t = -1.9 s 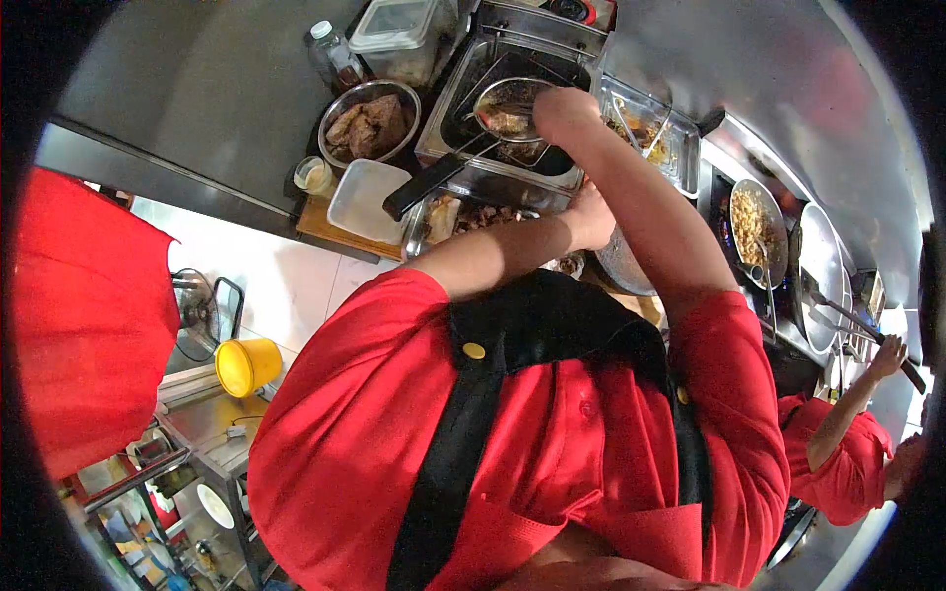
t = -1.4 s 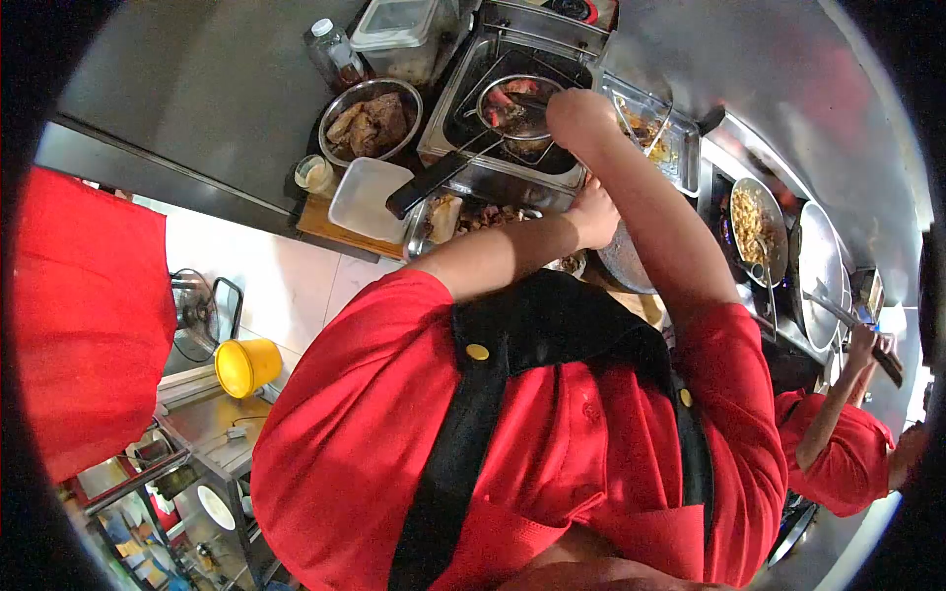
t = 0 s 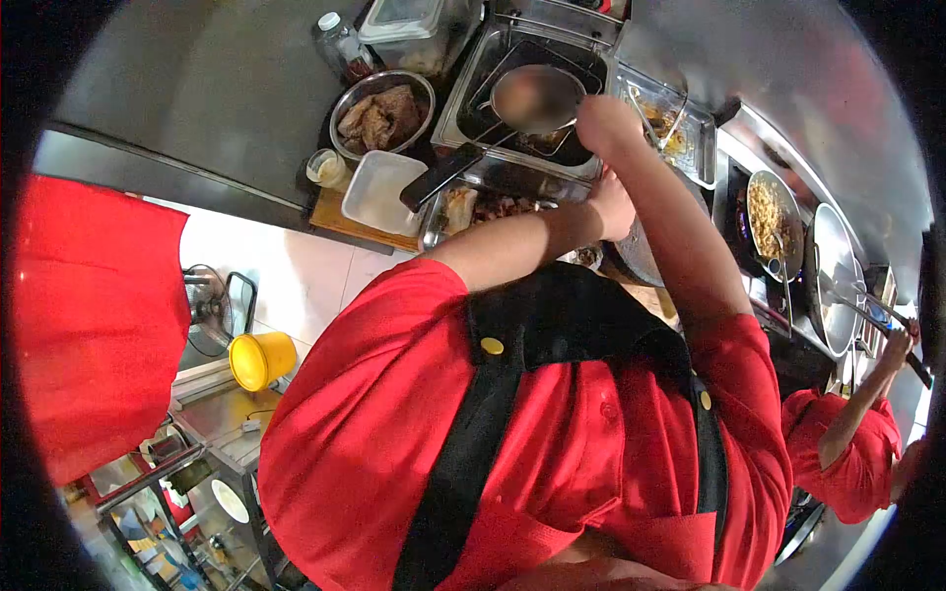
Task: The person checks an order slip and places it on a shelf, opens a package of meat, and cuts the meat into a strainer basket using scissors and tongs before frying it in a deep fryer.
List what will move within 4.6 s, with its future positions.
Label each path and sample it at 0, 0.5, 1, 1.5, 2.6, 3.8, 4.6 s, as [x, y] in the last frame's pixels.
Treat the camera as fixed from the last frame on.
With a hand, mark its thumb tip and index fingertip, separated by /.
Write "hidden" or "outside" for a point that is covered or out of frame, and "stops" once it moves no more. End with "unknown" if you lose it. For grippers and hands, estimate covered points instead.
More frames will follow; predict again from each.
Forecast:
kitchen scissors with blue handles: [569, 114] [569, 94] [681, 215] [688, 222] stops
metal tongs with dark arms: hidden hidden [643, 192] [629, 205] stops
green and orange meat package: hidden hidden [610, 143] [609, 162] [604, 181] stops
left hand: [631, 215]/[644, 193] [629, 215]/[637, 191] [626, 216]/[637, 189] [618, 210]/[633, 180] [401, 297]/[398, 290] [395, 311]/[394, 307] [411, 299]/[411, 294]
right hand: [587, 123]/[585, 123] [594, 110]/[595, 107] [680, 231]/[717, 222] [638, 175]/[635, 181] [646, 130]/[643, 135] [656, 133]/[657, 133] [660, 144]/[657, 148]

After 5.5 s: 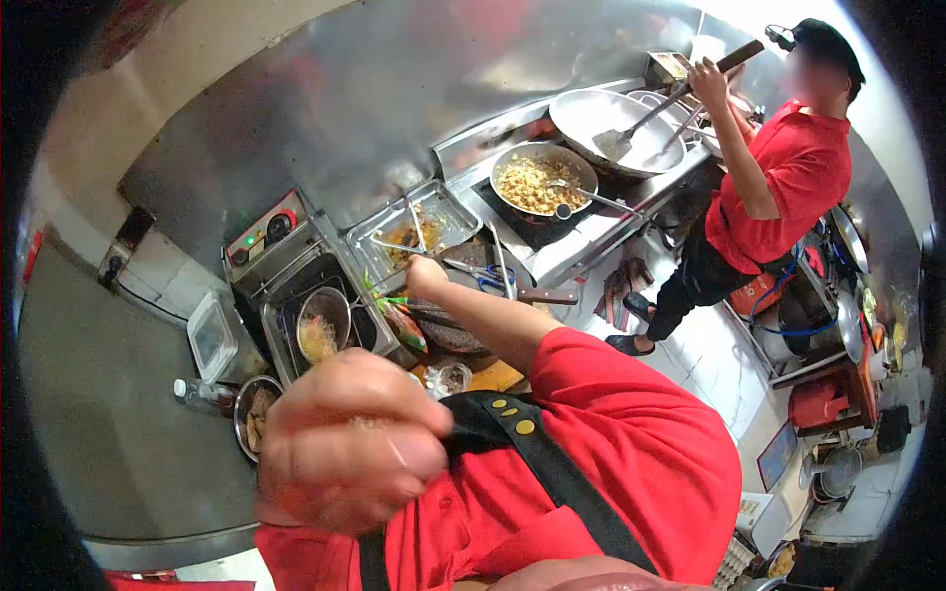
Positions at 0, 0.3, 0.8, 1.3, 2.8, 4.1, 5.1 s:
left hand: [435, 514]/[422, 448] outside/[565, 588] outside [527, 560]/[502, 523] [347, 414]/[338, 418] stops
right hand: [404, 281]/[406, 280] [407, 271]/[408, 271] [403, 278]/[406, 277] [399, 279]/[403, 280] [390, 255]/[396, 258] [396, 261]/[401, 260] [393, 251]/[400, 255]

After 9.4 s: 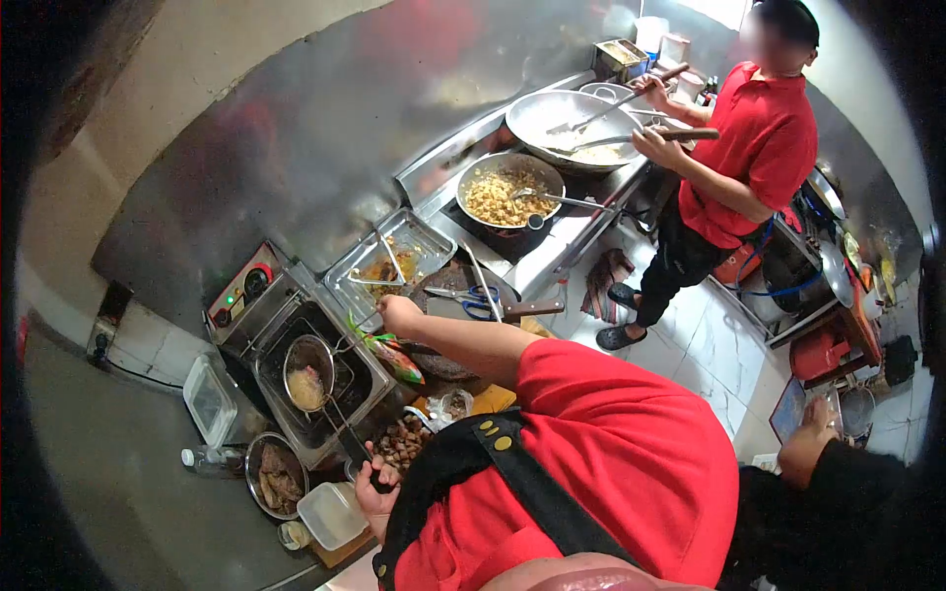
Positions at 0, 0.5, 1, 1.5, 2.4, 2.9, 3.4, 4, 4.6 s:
fryer basket with black handle: [318, 378] [319, 376] [322, 379] [317, 384] [308, 392] stops
right hand: [377, 313]/[382, 311] [373, 306]/[381, 310] [374, 309]/[380, 311] [370, 302]/[370, 304] [384, 293]/[389, 296] [376, 291]/[382, 291] [377, 296]/[383, 296] stops

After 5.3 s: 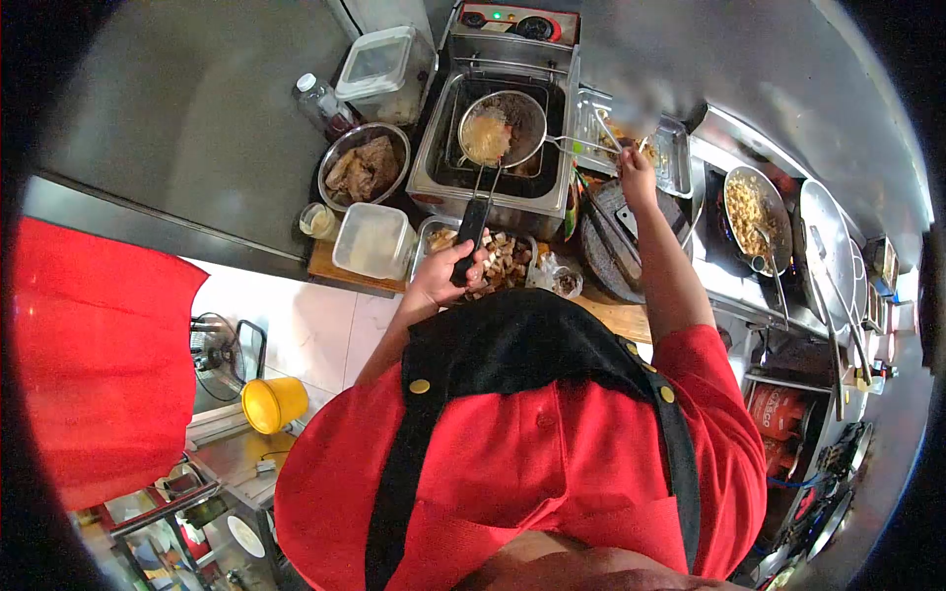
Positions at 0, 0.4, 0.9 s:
left hand: [469, 242]/[487, 235] [468, 271]/[481, 257] [465, 277]/[471, 258]
right hand: [623, 151]/[620, 157] [631, 178]/[626, 183] [624, 190]/[618, 195]

